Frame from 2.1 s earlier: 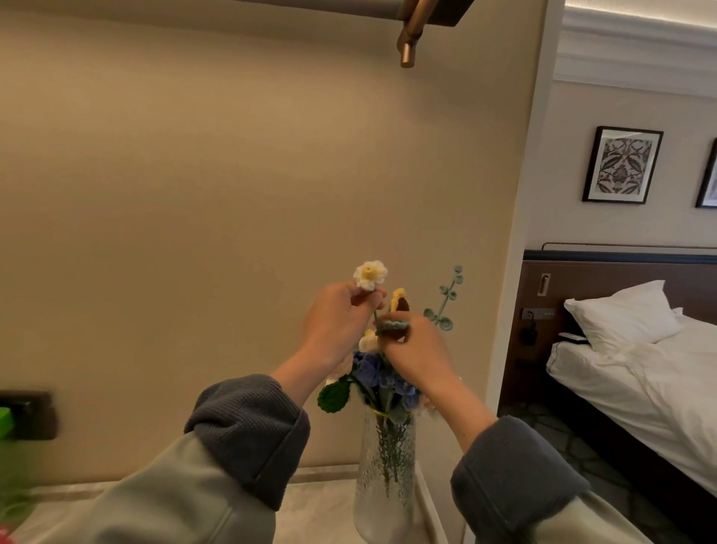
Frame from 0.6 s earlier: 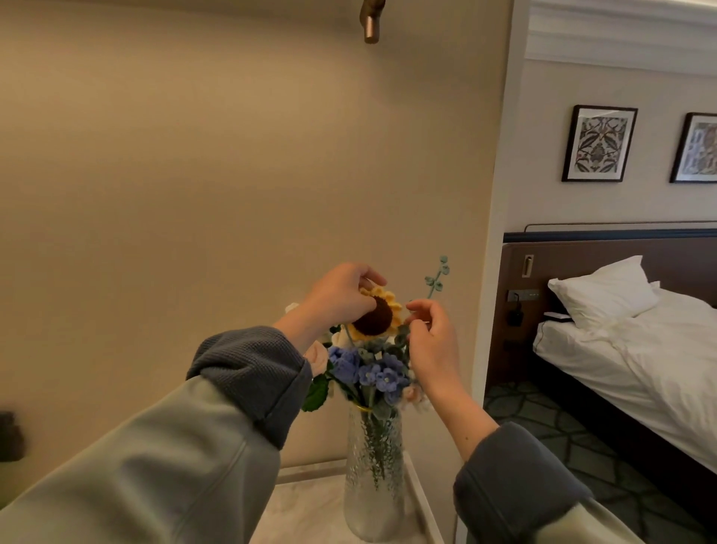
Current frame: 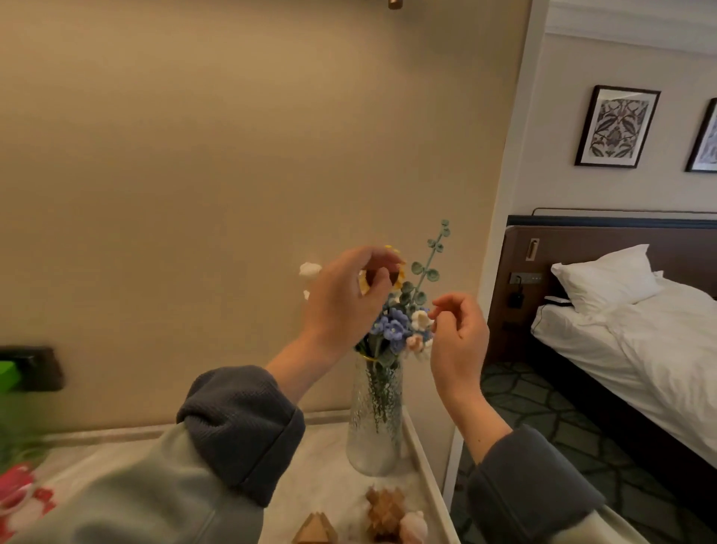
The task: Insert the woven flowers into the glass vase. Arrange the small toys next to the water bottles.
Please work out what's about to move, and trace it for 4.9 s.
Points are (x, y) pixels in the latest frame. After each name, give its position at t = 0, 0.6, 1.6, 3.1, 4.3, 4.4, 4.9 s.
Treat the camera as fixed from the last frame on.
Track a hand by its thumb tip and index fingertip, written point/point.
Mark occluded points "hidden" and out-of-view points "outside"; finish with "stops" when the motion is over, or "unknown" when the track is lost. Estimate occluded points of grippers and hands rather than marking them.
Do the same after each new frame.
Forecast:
crocheted flower bouquet: (383, 314) (374, 308) (385, 313) (388, 296) stops
pink bear toy: (20, 505) (20, 505) (20, 505) (20, 505) (20, 505) (20, 505) (45, 492)
left hand: (383, 270)/(399, 262) (365, 389)/(369, 381) (372, 387)/(373, 352) (268, 479)/(277, 453) outside outside outside/(25, 487)
right hand: (443, 313)/(430, 306) (405, 384)/(398, 378) (381, 400)/(395, 363) (306, 454)/(315, 436) outside/(5, 450) outside/(15, 444) (20, 488)/(34, 451)

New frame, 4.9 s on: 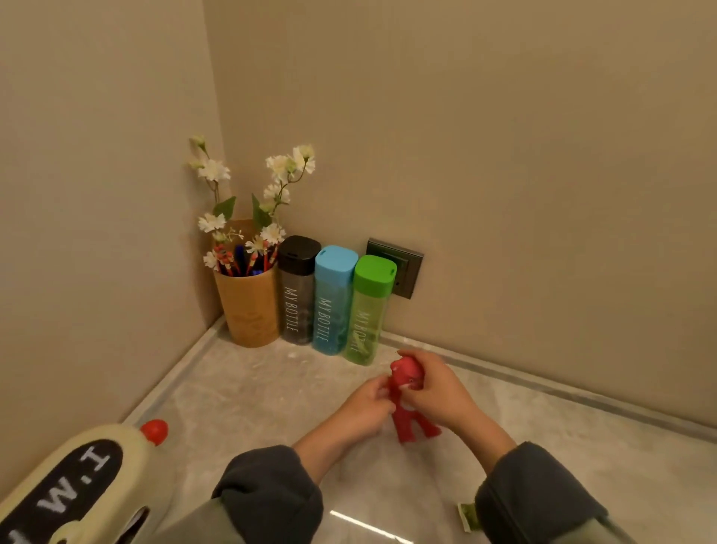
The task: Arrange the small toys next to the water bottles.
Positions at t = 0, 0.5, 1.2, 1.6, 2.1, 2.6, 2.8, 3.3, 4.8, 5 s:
pink bear toy: (409, 397) (398, 359) (400, 356) (392, 355) stops
faceted wooden puzzle: outside outside outside outside outside outside outside outside (446, 371) (446, 366)
spiky wooden burr puzzle: outside outside outside outside outside outside outside outside (472, 376) (469, 373)
left hand: (383, 412)/(401, 390) (376, 383)/(382, 355) (390, 380)/(395, 359) (471, 469)/(491, 452) outside outside outside outside (451, 386)/(454, 345) (436, 382)/(444, 344)
right hand: (403, 392)/(398, 354) (388, 350)/(396, 326) (397, 368)/(425, 331) (498, 448)/(500, 415) outside outside outside outside (465, 382)/(477, 362) (461, 380)/(475, 356)

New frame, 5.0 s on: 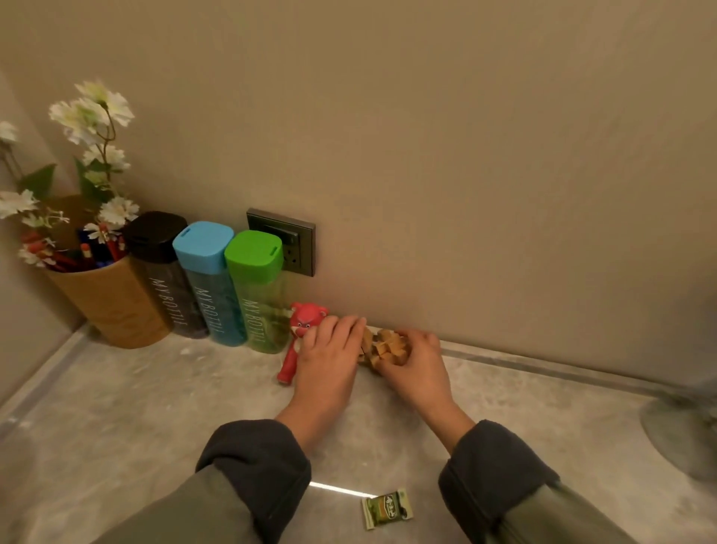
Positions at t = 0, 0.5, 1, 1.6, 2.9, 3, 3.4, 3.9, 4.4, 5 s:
faceted wooden puzzle: (363, 345) (358, 339) (344, 341) stops
small pink figurine: outside outside outside outside outside outside outside outside outside (668, 523)
left hand: (350, 365)/(358, 323) (347, 363)/(355, 315) (370, 404)/(365, 363) (374, 525)/(370, 483) outside outside outside outside outside outside/(674, 502)
right hand: (377, 360)/(395, 330) (370, 359)/(394, 326) (392, 394)/(423, 340) (387, 513)/(407, 434) outside outside outside outside outside (704, 543)/outside

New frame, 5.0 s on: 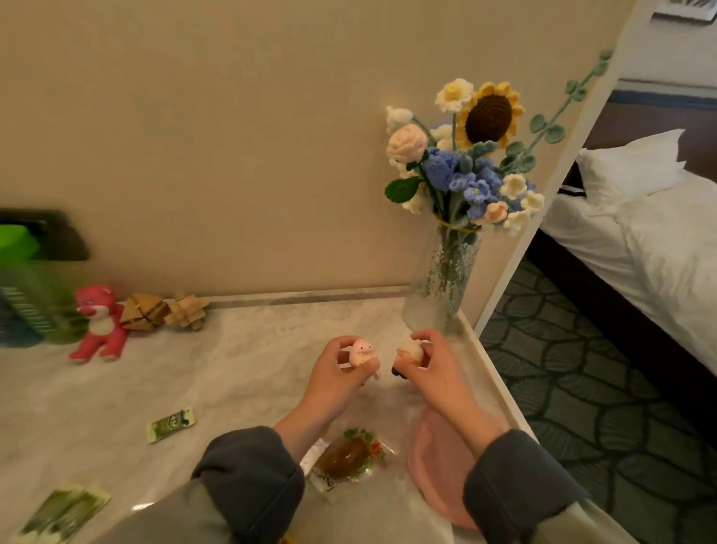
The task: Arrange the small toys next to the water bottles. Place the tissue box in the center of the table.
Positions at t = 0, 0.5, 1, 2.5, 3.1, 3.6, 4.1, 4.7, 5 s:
small pink figurine: (362, 354) (245, 323) (225, 305) (223, 305) (218, 305) stops
small figurine with cream hat: (409, 356) (276, 318) (247, 298) stops
left hand: (377, 358)/(362, 338) (259, 329)/(245, 309) (226, 306)/(230, 291) (225, 313)/(224, 290) (221, 310)/(219, 290) (210, 310)/(197, 268) (169, 351)/(140, 315) outside outside
right hand: (393, 362)/(408, 337) (264, 333)/(269, 309) (235, 306)/(236, 290) (244, 312)/(249, 290) (243, 311)/(246, 291) (242, 323)/(253, 291) (197, 349)/(220, 316) outside outside

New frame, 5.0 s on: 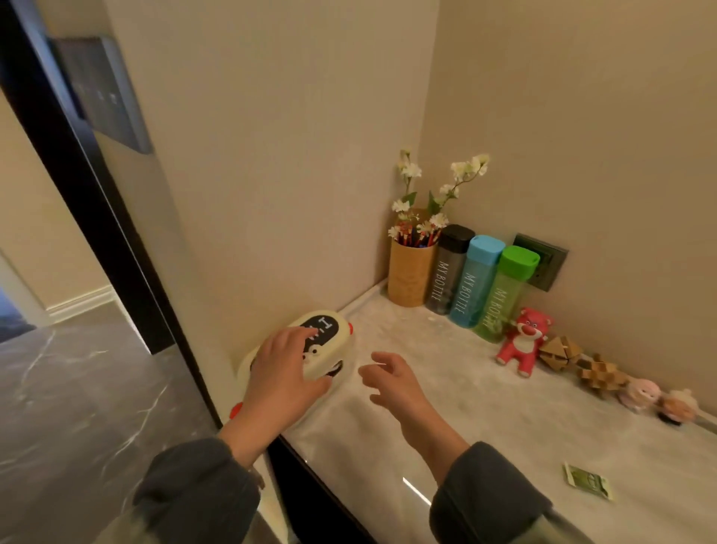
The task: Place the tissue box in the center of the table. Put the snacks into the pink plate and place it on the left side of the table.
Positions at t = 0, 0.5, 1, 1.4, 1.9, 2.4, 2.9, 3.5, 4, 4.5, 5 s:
cream "I'M HERE" tissue box: (305, 361) (313, 367) (421, 386) (646, 482) outside outside outside outside stops
left hand: (332, 373)/(316, 328) (307, 352)/(301, 321) (396, 352)/(406, 311) (636, 455)/(641, 387) outside outside outside outside outside outside outside
right hand: (358, 364)/(369, 356) (319, 354)/(308, 362) (411, 363)/(420, 351) (663, 489)/(671, 424) outside outside outside outside outside outside outside

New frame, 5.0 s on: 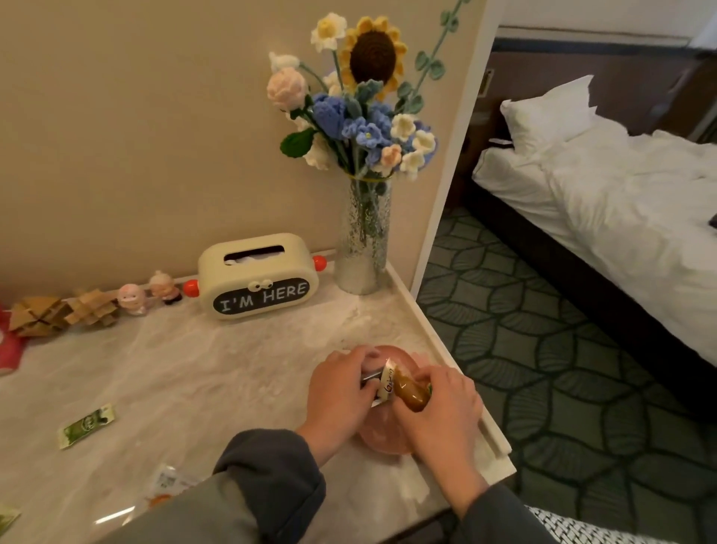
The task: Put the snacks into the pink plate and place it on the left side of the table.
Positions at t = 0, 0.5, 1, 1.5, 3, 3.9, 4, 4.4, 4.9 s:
small silver sachet: (371, 376) (352, 380) (266, 384) (245, 394) stops
brown snack in clear wrapper: (411, 390) (389, 379) (296, 367) (287, 362) stops
slim cream sachet: (387, 381) (367, 381) (281, 382) hidden (256, 378) stops
pink plate: (394, 404) (374, 399) (296, 396) (278, 386) stops
white and orange snack packet: (162, 488) (162, 488) (162, 488) (162, 488) (248, 409) (283, 414) (284, 414) (323, 393) (323, 393)
yellow wrapped snack: (248, 513) (248, 513) (248, 513) (248, 513) (293, 387) (291, 386) (290, 383) (309, 370) (309, 370)
left hand: (379, 376)/(381, 349) (354, 376)/(361, 341) (272, 377)/(262, 349) (210, 416)/(205, 384) (235, 405)/(187, 355) (254, 404)/(269, 407) (251, 401)/(260, 396) (155, 434)/(163, 423) outside
right hand: (395, 397)/(411, 380) (379, 397)/(386, 360) (296, 382)/(287, 339) (223, 410)/(211, 376) (274, 395)/(274, 377) (278, 402)/(271, 380) (276, 402)/(268, 374) (191, 425)/(171, 397) outside

